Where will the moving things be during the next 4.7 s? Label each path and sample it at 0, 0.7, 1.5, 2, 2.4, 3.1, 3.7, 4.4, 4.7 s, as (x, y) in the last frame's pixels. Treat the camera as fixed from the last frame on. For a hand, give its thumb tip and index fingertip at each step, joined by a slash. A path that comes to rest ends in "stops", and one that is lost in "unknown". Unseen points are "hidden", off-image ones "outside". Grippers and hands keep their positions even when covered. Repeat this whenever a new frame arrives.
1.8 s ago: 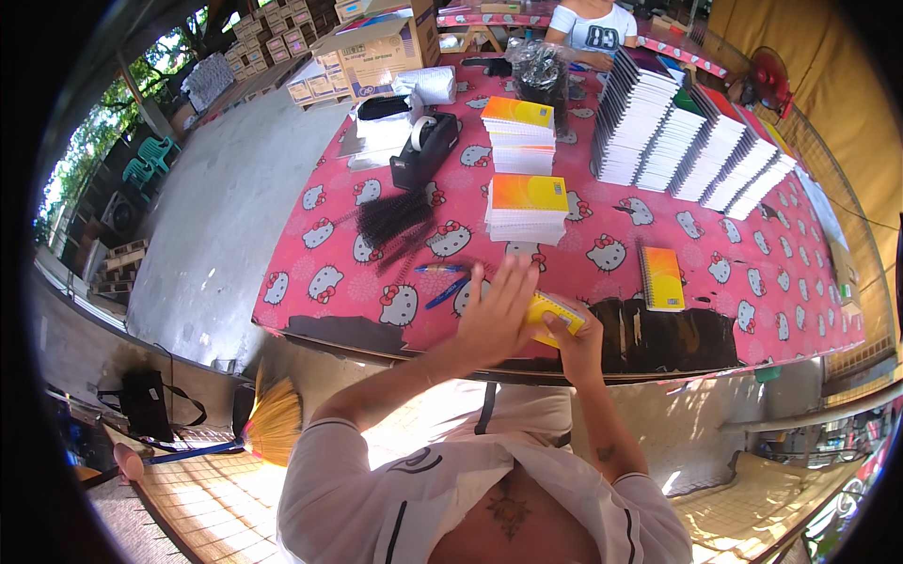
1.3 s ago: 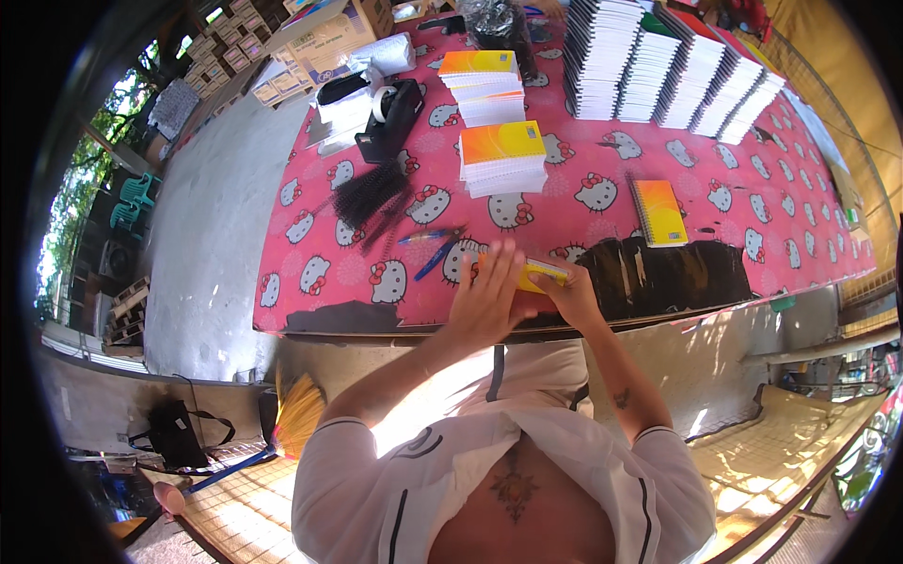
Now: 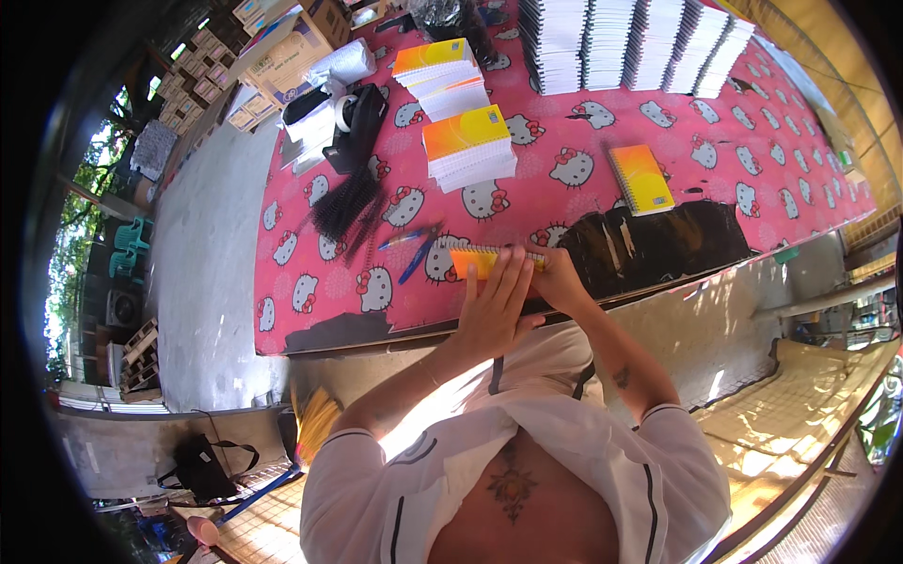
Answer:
yellow-orange spiral notebook: (497, 264) (515, 278) (643, 178) stops
yellow-orange notebook: (466, 133) (466, 133) (466, 133) (465, 122) (469, 121) (507, 232) (516, 244) stops
black spiral binding coil: hidden hidden hidden hidden hidden hidden (357, 212) (435, 258) (451, 256)
left hand: (546, 315)/(528, 259) (522, 277)/(521, 259) (476, 157)/(475, 138) (462, 138)/(464, 130) (464, 128)/(464, 121) (496, 237)/(507, 215) (373, 214)/(368, 209) (452, 247)/(449, 237) (466, 256)/(457, 230)
right hand: (516, 267)/(510, 251) (541, 260)/(543, 255) (650, 166)/(659, 150) (552, 177)/(558, 153) (512, 143)/(508, 120) (521, 240)/(519, 200) (532, 242)/(532, 227) (530, 244)/(522, 231) (530, 245)/(524, 231)

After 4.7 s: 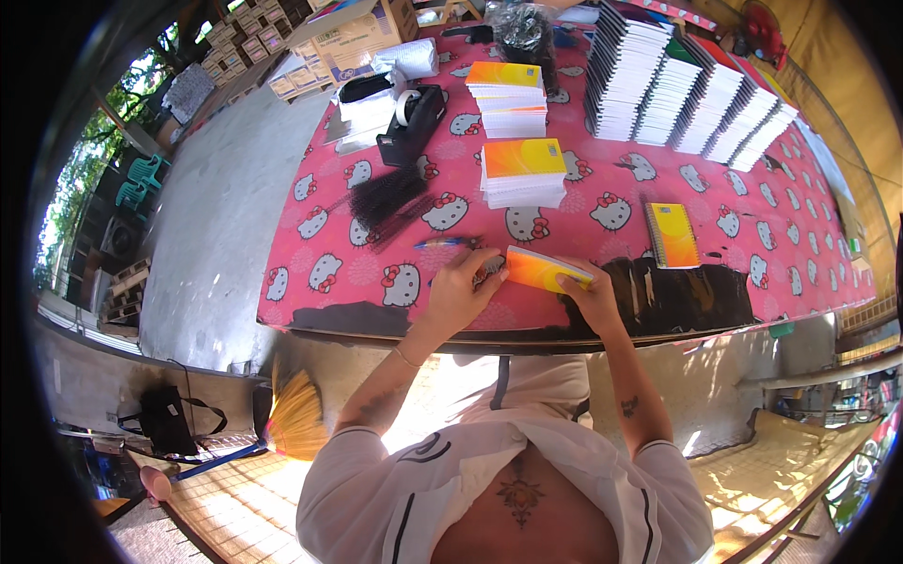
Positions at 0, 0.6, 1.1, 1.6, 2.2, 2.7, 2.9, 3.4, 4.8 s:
black spiral binding coil: (485, 271) (498, 287) (499, 291) (496, 281) (489, 271) (484, 273) (489, 278) (358, 524) (467, 395)
left hand: (500, 274)/(497, 248) (509, 293)/(504, 256) (514, 295)/(512, 267) (511, 285)/(506, 258) (511, 273)/(500, 252) (503, 275)/(498, 259) (504, 277)/(501, 259) (398, 530)/(429, 519) (455, 395)/(486, 379)

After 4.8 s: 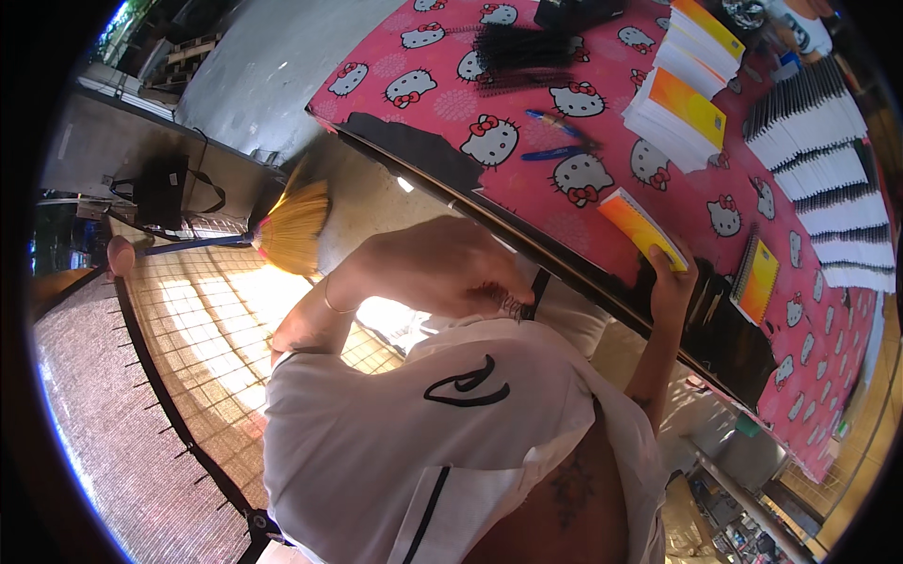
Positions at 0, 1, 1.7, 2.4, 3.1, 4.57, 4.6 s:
black spiral binding coil: (509, 303) (588, 167) (590, 185) (588, 169) (597, 169) (597, 176) (598, 177)
left hand: (496, 296)/(541, 298) (595, 173)/(605, 137) (603, 189)/(610, 176) (609, 178)/(618, 168) (611, 179)/(621, 167) (610, 189)/(616, 183) (612, 188)/(618, 183)
right hand: (654, 245)/(658, 229) (649, 242)/(653, 224) (648, 241)/(650, 223) (648, 241)/(648, 223) (645, 242)/(645, 221) (632, 220)/(651, 192) (629, 214)/(642, 189)

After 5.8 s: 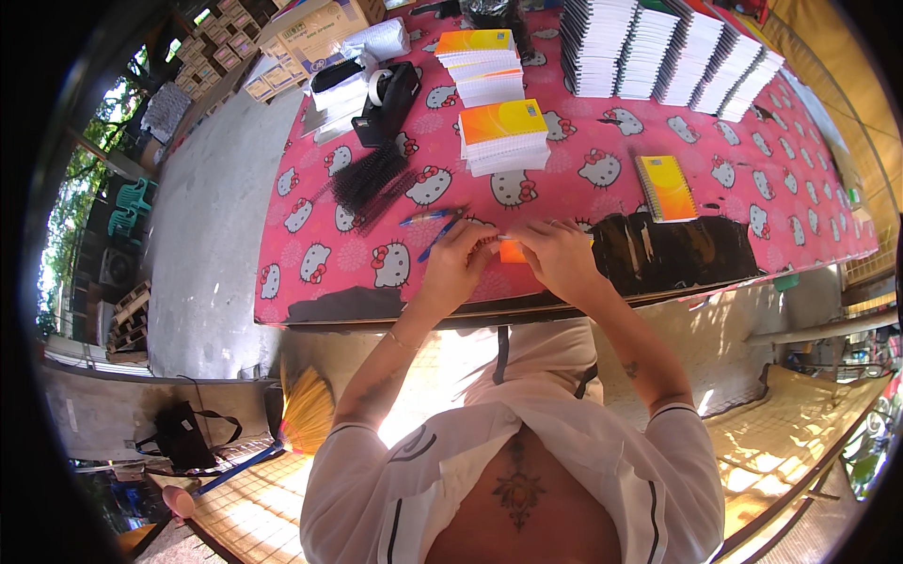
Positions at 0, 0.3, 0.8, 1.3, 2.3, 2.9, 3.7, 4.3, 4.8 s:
right hand: (527, 246)/(518, 237) (525, 252)/(516, 242) (525, 248)/(517, 236) (524, 249)/(513, 238) (557, 255)/(562, 233) (544, 264)/(534, 247) (550, 257)/(542, 242) (510, 248)/(511, 234) (554, 264)/(547, 234)

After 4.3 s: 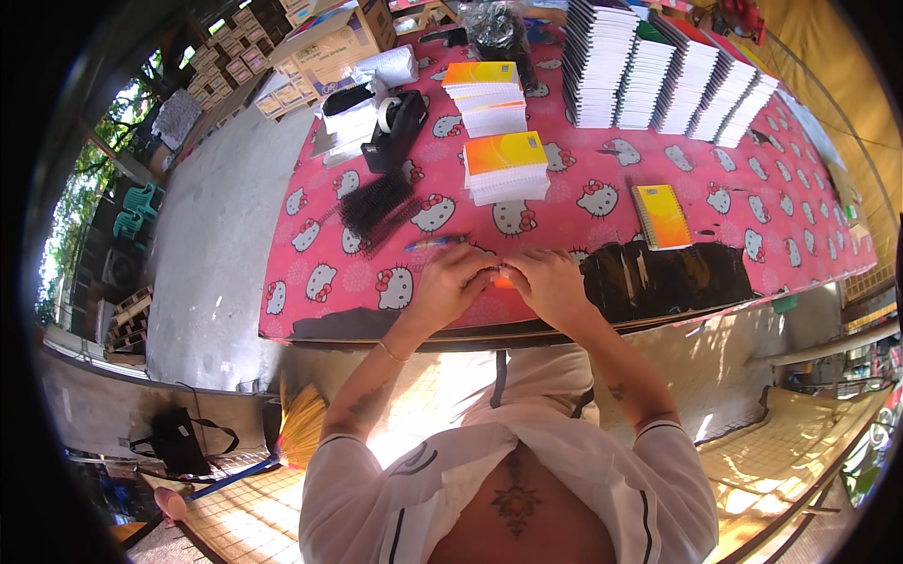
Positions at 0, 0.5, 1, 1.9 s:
black spiral binding coil: (487, 269) (493, 269) (487, 259) (510, 259)
left hand: (492, 277)/(493, 261) (504, 278)/(505, 261) (497, 270)/(494, 253) (533, 310)/(506, 258)
right hand: (509, 275)/(510, 262) (551, 291)/(545, 262) (543, 286)/(532, 268) (542, 282)/(536, 262)

